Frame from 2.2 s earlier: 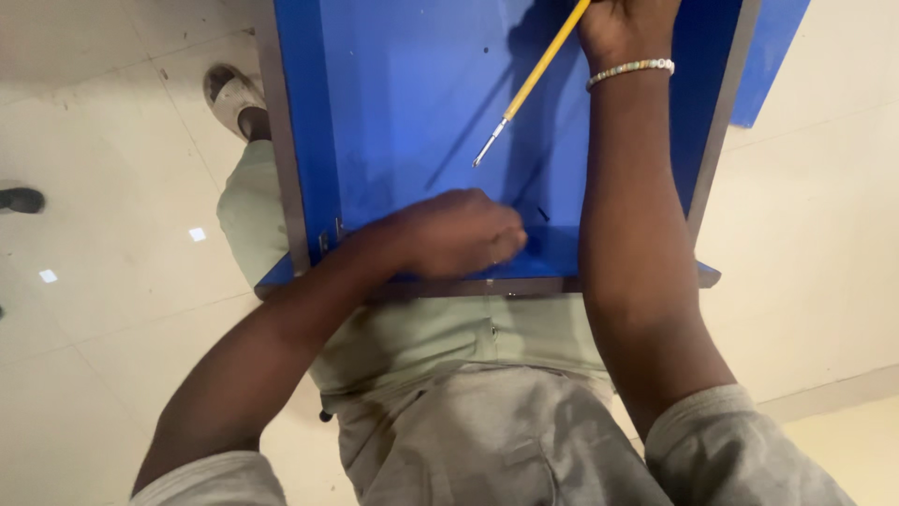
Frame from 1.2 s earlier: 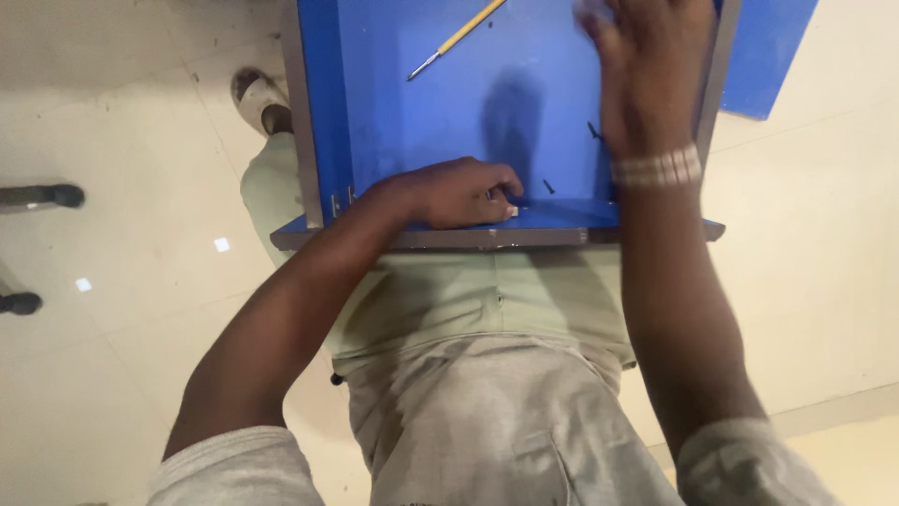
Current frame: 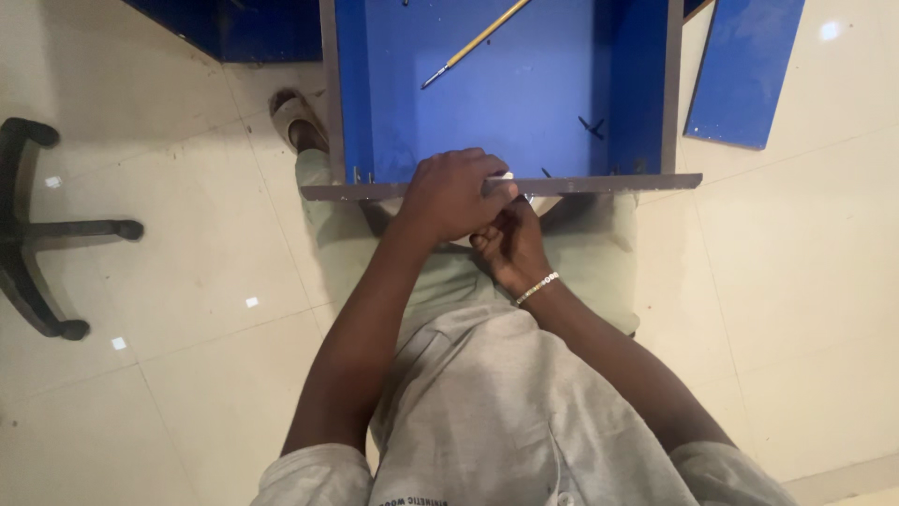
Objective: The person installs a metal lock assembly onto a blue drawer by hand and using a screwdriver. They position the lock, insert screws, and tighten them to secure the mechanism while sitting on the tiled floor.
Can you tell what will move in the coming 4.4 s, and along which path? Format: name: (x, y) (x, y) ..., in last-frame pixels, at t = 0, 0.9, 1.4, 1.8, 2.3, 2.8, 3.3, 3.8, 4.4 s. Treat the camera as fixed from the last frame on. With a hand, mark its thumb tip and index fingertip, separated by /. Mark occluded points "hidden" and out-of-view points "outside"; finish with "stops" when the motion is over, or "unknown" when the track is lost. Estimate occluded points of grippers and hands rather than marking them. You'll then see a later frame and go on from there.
yellow screwdriver with green handle: (499, 22) (499, 22) (499, 22) (475, 3) (385, 103) (397, 108) (449, 115) (452, 145) (459, 225)
metal drawer lock: (503, 176) (503, 178) (497, 175) (480, 172) stops
left hand: (513, 187)/(503, 168) (525, 205)/(494, 177) (513, 190)/(494, 160) (473, 125)/(466, 130) (407, 78)/(444, 92) (476, 126)/(485, 97) (447, 174)/(473, 135) (460, 188)/(484, 156) (507, 261)/(526, 245)
right hand: (508, 197)/(493, 197) (515, 204)/(492, 206) (519, 69)/(503, 36) (514, 30)/(504, 21) (491, 226)/(488, 192) (608, 160)/(623, 130) (607, 146)/(602, 110) (608, 172)/(592, 149) (585, 282)/(554, 283)

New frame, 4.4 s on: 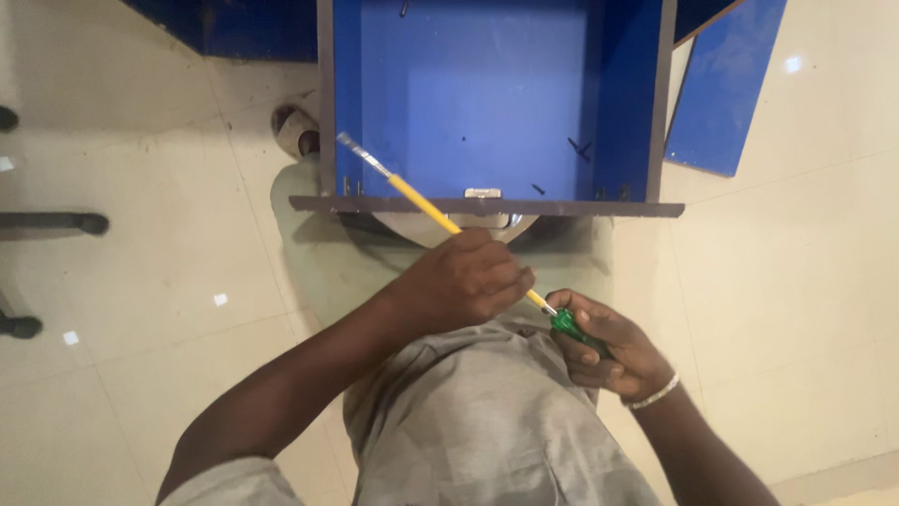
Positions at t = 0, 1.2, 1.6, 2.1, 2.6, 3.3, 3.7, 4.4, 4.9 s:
blue drawer: (489, 91) (489, 91) (473, 47) (474, 61) (474, 61) (475, 58) (474, 61) (478, 49) (477, 62)
yellow screwdriver with green handle: (480, 253) (582, 231) (577, 249) (593, 268) (576, 260) (651, 209) (675, 222) (610, 217) (655, 75)
metal drawer lock: (483, 194) (483, 194) (479, 179) (474, 161) (468, 142) (465, 139) (462, 144) hidden hidden
left hand: (511, 286)/(530, 271) (529, 205)/(530, 168) (475, 127)/(461, 95) (439, 132)/(471, 107) (439, 141)/(471, 114) (437, 133)/(470, 107) (436, 138)/(474, 112) stops
right hand: (584, 309)/(553, 308) (637, 274)/(681, 279) (638, 287)/(684, 319) (661, 311)/(721, 345) (637, 290)/(687, 323) (781, 231)/(787, 226) (869, 256)/(818, 251) (792, 273)/(814, 255) outside/(766, 13)

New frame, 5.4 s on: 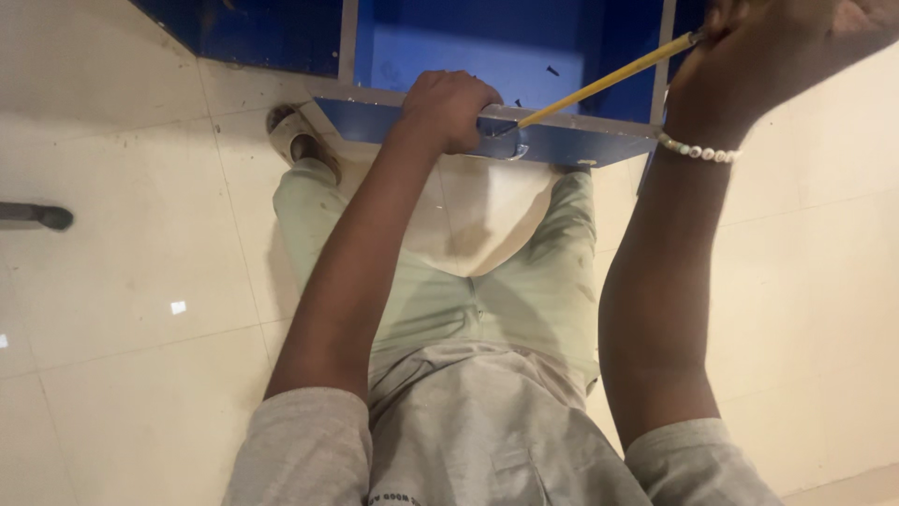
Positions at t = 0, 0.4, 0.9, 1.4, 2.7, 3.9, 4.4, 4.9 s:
blue drawer: (503, 70) (527, 82) stops
yellow screwdriver with green handle: (681, 44) (668, 44) (643, 21) (616, 25) (751, 123) (609, 92) (531, 134) (554, 72)
metal drawer lock: hidden (481, 101) (481, 101) (481, 101) (500, 178) (515, 182) (505, 117) (515, 112)
left hand: (463, 135)/(491, 119) (472, 161)/(475, 150) (475, 133)/(486, 129) (484, 139)/(490, 138) (476, 175)/(490, 175) (512, 190)/(505, 204) (483, 101)/(501, 121) (486, 116)/(509, 112)
right hand: outside/(785, 1) outside/(790, 26) outside outside outside/(858, 168) (659, 82)/(673, 77) (571, 126)/(584, 119) (533, 131)/(531, 116)

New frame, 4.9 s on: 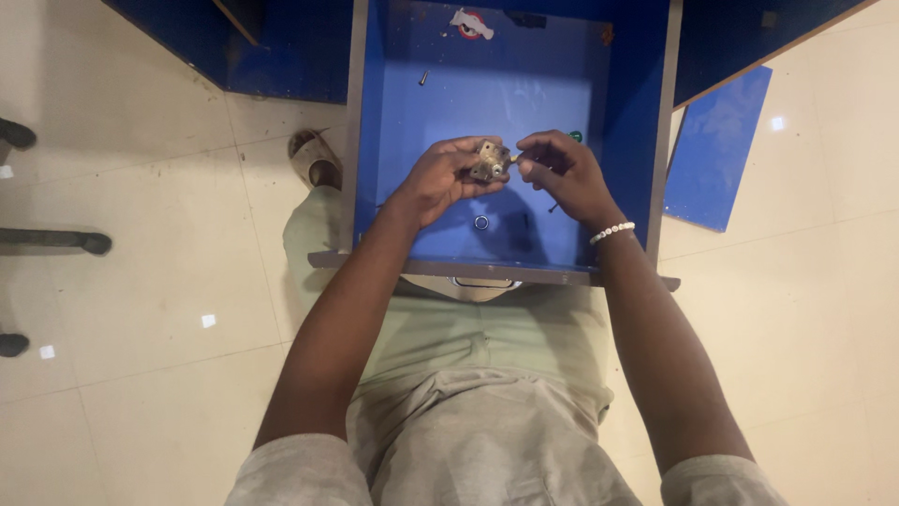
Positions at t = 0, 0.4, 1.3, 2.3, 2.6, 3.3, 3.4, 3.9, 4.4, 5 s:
metal drawer lock: (490, 163) (490, 160) (503, 151) (474, 165) (460, 150) (441, 147) (454, 147) (476, 169) (474, 181) (479, 150)
small silver keys on a ring: hidden hidden hidden hidden hidden hidden hidden outside outside (518, 159)
left hand: (476, 151)/(500, 145) (490, 175)/(497, 136) (505, 168)/(501, 127) (478, 153)/(481, 150) (481, 151)/(479, 146) (459, 147)/(454, 142) (472, 148)/(467, 141) (473, 144)/(483, 146) (468, 154)/(483, 156) (457, 129)/(476, 116)
right hand: (523, 164)/(521, 149) (505, 180)/(514, 152) (511, 171)/(521, 152) (495, 217)/(496, 208) (517, 171)/(514, 165) (608, 263)/(598, 247) (605, 233)/(597, 216) outside outside (507, 169)/(515, 163)

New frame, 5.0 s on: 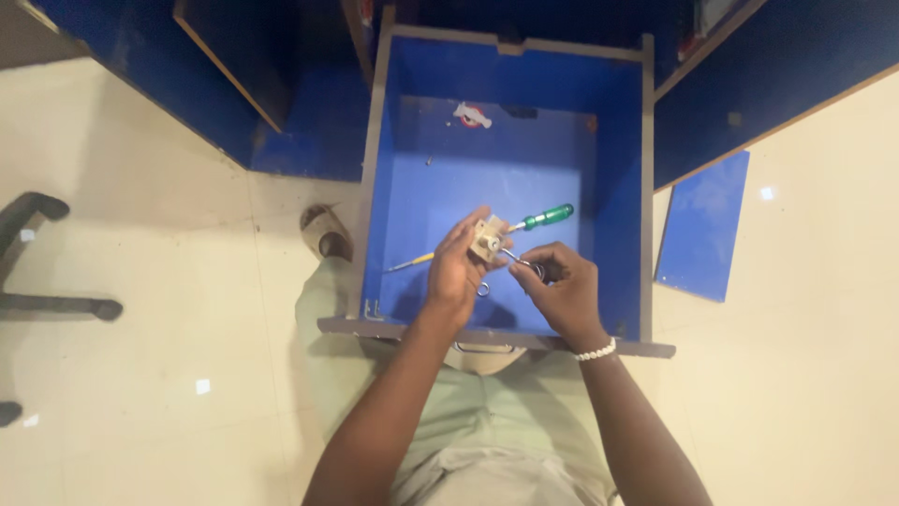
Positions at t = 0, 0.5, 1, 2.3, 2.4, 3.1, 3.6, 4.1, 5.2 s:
small silver keys on a ring: (525, 263) (517, 257) (511, 263) (517, 278) (517, 277) (498, 257) (497, 261) (497, 255) (507, 274)
left hand: (468, 225)/(485, 210) (478, 233)/(490, 214) (484, 232)/(490, 218) (492, 239)/(494, 228) (492, 238)/(494, 229) (476, 230)/(472, 212) (471, 227)/(479, 207) (467, 226)/(467, 205) (463, 227)/(477, 207)
right hand: (515, 265)/(522, 260) (521, 258)/(522, 259) (511, 264)/(520, 272) (513, 262)/(529, 253) (512, 262)/(530, 253) (512, 246)/(504, 255) (502, 253)/(494, 265) (492, 261)/(498, 246) (514, 250)/(502, 274)

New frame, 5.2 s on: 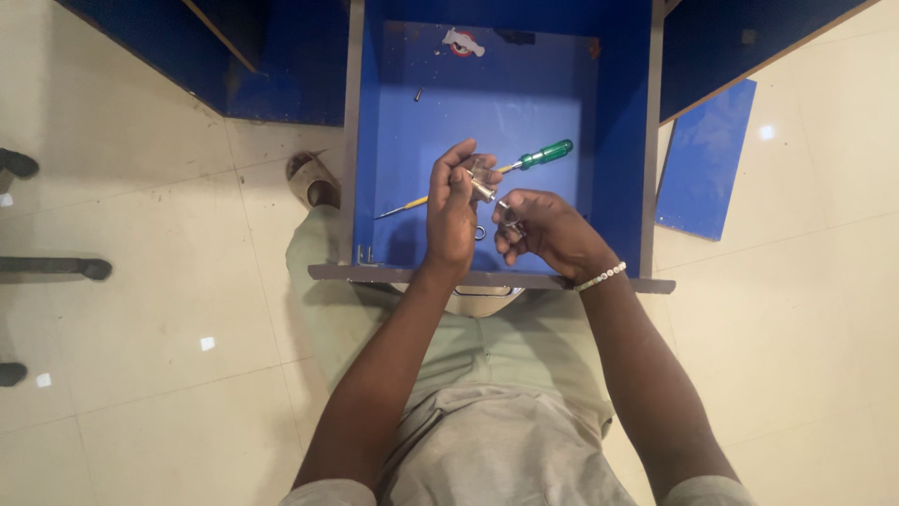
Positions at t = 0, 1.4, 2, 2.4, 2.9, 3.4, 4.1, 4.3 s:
metal drawer lock: (478, 180) (492, 185) (506, 186) (504, 198) (500, 204) (494, 202) (502, 199) (496, 207)
small silver keys on a ring: (508, 215) (515, 198) (529, 210) (525, 215) (520, 222) (517, 218) (522, 215) (532, 211)
left hand: (460, 167)/(473, 146) (475, 166)/(489, 154) (515, 191)/(494, 146) (489, 178)/(505, 171) (497, 190)/(505, 198) (490, 188)/(499, 215) (486, 185)/(494, 213) (490, 188)/(491, 214)
right hand: (515, 190)/(502, 217) (507, 206)/(512, 175) (534, 188)/(528, 206) (531, 193)/(522, 219) (518, 215)/(517, 224) (504, 218)/(512, 219) (521, 199)/(516, 212) (512, 214)/(519, 209)

